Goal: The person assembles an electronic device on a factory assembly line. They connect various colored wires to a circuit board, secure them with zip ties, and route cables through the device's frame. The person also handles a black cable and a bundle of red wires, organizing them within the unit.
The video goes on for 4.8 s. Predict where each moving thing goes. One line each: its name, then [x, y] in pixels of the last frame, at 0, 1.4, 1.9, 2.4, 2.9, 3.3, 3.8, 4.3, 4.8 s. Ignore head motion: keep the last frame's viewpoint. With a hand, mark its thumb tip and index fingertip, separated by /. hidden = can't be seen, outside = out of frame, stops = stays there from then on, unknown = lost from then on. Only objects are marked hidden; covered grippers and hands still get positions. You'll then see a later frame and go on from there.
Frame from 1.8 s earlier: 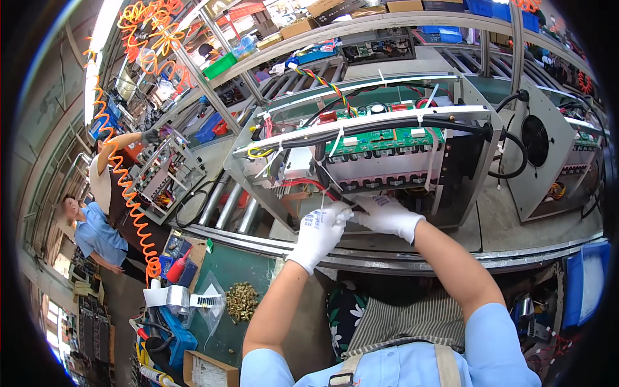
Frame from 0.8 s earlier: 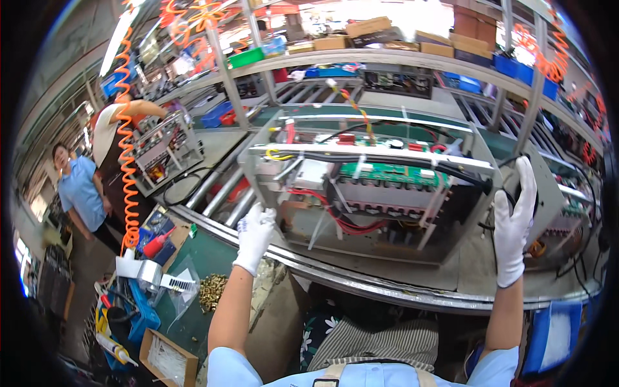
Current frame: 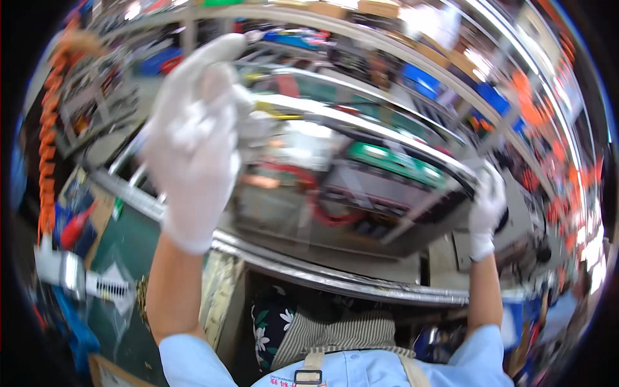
grey metal chassis with zip-tied wiring: [348, 169] [242, 134] stops
grey metal chassis with green circuit board: [513, 221] [495, 228] [490, 226] [475, 219] stops
long black power cable: hidden [480, 189] [480, 189] [411, 141] [481, 71] [425, 56] [348, 176] [399, 231] [384, 278]
bunch of white zip ties: hidden [448, 242] [418, 257] [362, 167] hidden hidden hidden hidden [346, 269]
black internal cable: hidden [540, 229] [540, 229] [551, 200] hidden hidden hidden hidden hidden
flat grey pallet board: [329, 253] [271, 214] stops
flat grey pallet board: hidden [478, 257] [478, 266] [457, 263] stops
left hand: [231, 88]/[236, 56] [460, 233]/[450, 228] [428, 213]/[427, 214] [351, 117]/[369, 128] [547, 123]/[534, 119] [395, 150]/[372, 184] [116, 111]/[147, 99] [282, 323]/[297, 315] [356, 279]/[336, 270]
right hand: [482, 173]/[484, 163] [459, 246]/[481, 235] [474, 278]/[490, 259] [548, 234]/[550, 237] [515, 108]/[536, 86] [544, 124]/[545, 111] [476, 142]/[472, 131] [489, 115]/[487, 100] [407, 274]/[411, 258]

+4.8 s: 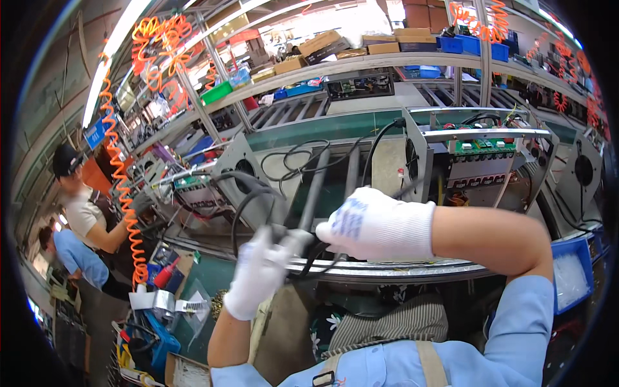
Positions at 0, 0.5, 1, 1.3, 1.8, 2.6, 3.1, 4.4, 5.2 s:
long black power cable: [285, 237] [380, 266] [389, 244] [374, 259] [383, 244] [377, 248] [374, 244] [366, 250] [352, 245]
bunch of white zip ties: [285, 242] [289, 256] [305, 280] [363, 282] [288, 268] [360, 270] [346, 270] [347, 266] [329, 264]
left hand: [289, 246]/[284, 245] [361, 286]/[362, 262] [362, 276]/[363, 268] [366, 280]/[370, 273] [317, 262]/[322, 261] [376, 267]/[374, 262] [372, 264]/[367, 258] [363, 254]/[364, 262] [323, 256]/[331, 259]
right hand: [342, 241]/[344, 228] [397, 287]/[391, 269] [394, 258]/[397, 263] [377, 275]/[377, 275] [384, 264]/[385, 264] [390, 263]/[384, 239] [388, 247]/[376, 244] [373, 263]/[364, 249] [350, 261]/[346, 239]

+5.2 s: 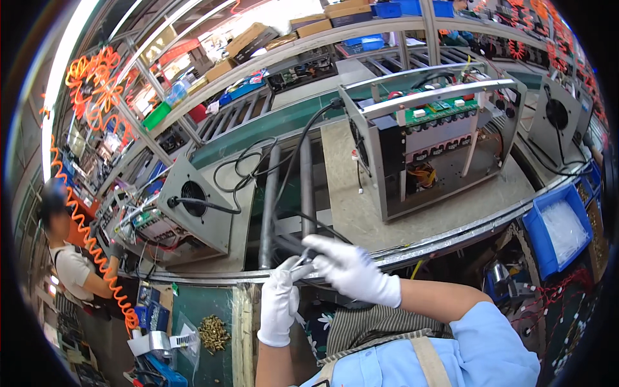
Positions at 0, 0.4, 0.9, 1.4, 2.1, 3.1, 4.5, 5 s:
grey metal chassis with green circuit board: [433, 143] [433, 143] [434, 137] [397, 152] [368, 164] [358, 166] [352, 167] [365, 166]
long black power cable: [309, 253] [210, 184] [328, 132] [273, 140] [209, 153] [231, 162] hidden hidden
black internal cable: hidden hidden hidden hidden hidden [253, 126] hidden [345, 85]
flat grey pallet board: [426, 208] [426, 208] [427, 211] [402, 226] [379, 234] [376, 232] hidden [385, 222]
left hand: [286, 268]/[297, 268] [235, 202]/[228, 195] [352, 72]/[343, 68] [283, 129]/[282, 137] [272, 125]/[268, 123] [249, 129]/[247, 129] [262, 133]/[267, 128] [247, 125]/[249, 117]
right hand: [314, 270]/[305, 246] [528, 149]/[532, 139] [513, 126]/[514, 126] [494, 152]/[497, 153] [475, 165]/[477, 167] [467, 165]/[469, 164] [471, 76]/[453, 59] [586, 287]/[581, 303]

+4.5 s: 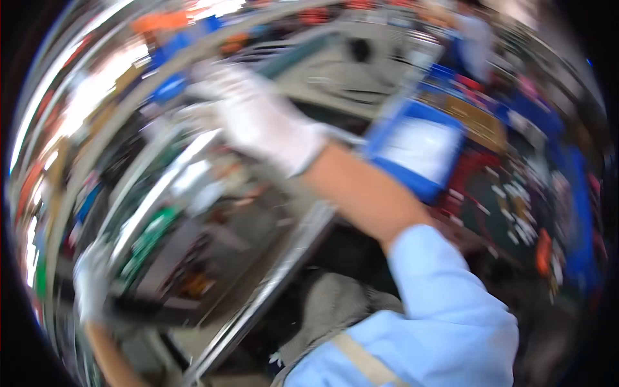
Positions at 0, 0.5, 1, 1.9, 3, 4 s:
red and black twisted wire with white connectors: hidden [485, 187] [505, 146] [274, 342] [249, 305] [249, 297]
left hand: [102, 255]/[104, 246] [95, 247]/[93, 237] [98, 275]/[83, 247] [213, 341]/[223, 333] [253, 315]/[258, 311] [258, 304]/[263, 299]
right hand: [204, 97]/[188, 88] [497, 170]/[502, 184] [530, 104]/[528, 107] [288, 334]/[295, 337] [219, 269]/[211, 269] [220, 273]/[214, 273]

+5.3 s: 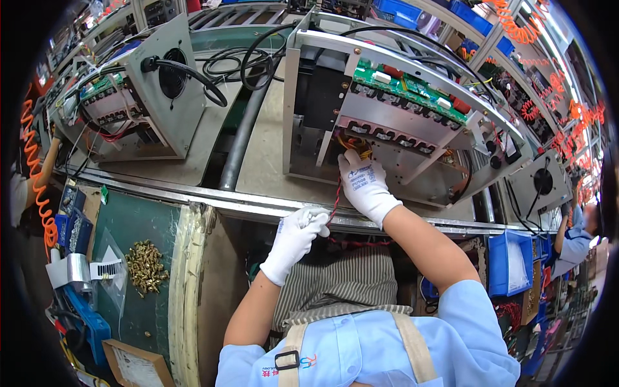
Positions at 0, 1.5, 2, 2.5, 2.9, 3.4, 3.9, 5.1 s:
red and black twisted wire with white connectors: [329, 223] [401, 186] [402, 211] [383, 227] [358, 197] [330, 112] [362, 78] [411, 151]
bunch of white zip ties: hidden hidden [345, 204] [362, 219] [385, 193] [346, 146] [349, 141] [367, 261]
left hand: [325, 215]/[327, 214] [377, 203]/[385, 191] [394, 218]/[401, 201] [373, 219]/[372, 214] [416, 207]/[411, 193] [357, 103]/[363, 121] [364, 100]/[353, 101] [378, 265]/[383, 264]
right hand: [349, 176]/[347, 161] [459, 215]/[455, 213] [465, 214]/[463, 208] [464, 216]/[460, 210] [437, 190]/[436, 176] [434, 68]/[423, 65] [476, 53]/[473, 51] [394, 261]/[393, 259]

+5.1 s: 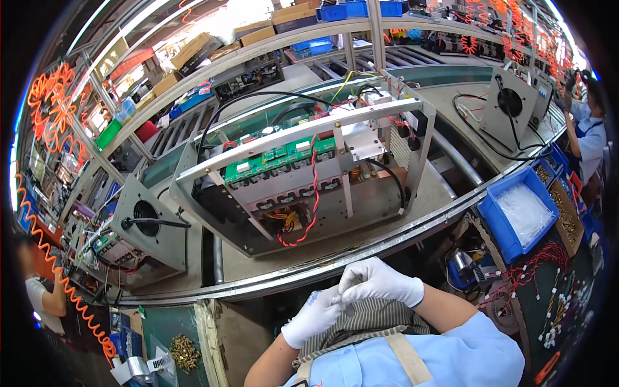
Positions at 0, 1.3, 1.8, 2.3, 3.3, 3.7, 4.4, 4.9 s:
red and black twisted wire with white connectors: [316, 198] [246, 176] [257, 169] [253, 168] [243, 166] [244, 154] [243, 152] [245, 148]
bunch of white zip ties: [334, 302] [253, 229] [255, 223] [254, 227] [275, 215] [276, 211] stops
black internal cable: [261, 93] [230, 107] [248, 94] [274, 86] [241, 116] [270, 130] [263, 138] [263, 135]
left hand: [344, 302]/[353, 298] [228, 188]/[238, 185] [232, 181]/[244, 179] [228, 181]/[239, 178] [233, 168]/[244, 160] [237, 164]/[248, 159] [228, 161]/[238, 157] [229, 161]/[238, 156]
right hand: [343, 297]/[345, 294] [249, 123]/[243, 110] [251, 92]/[249, 90] [362, 63]/[361, 70] [260, 106]/[250, 92] [283, 130]/[274, 133] [267, 156]/[252, 134] [275, 135]/[262, 140]

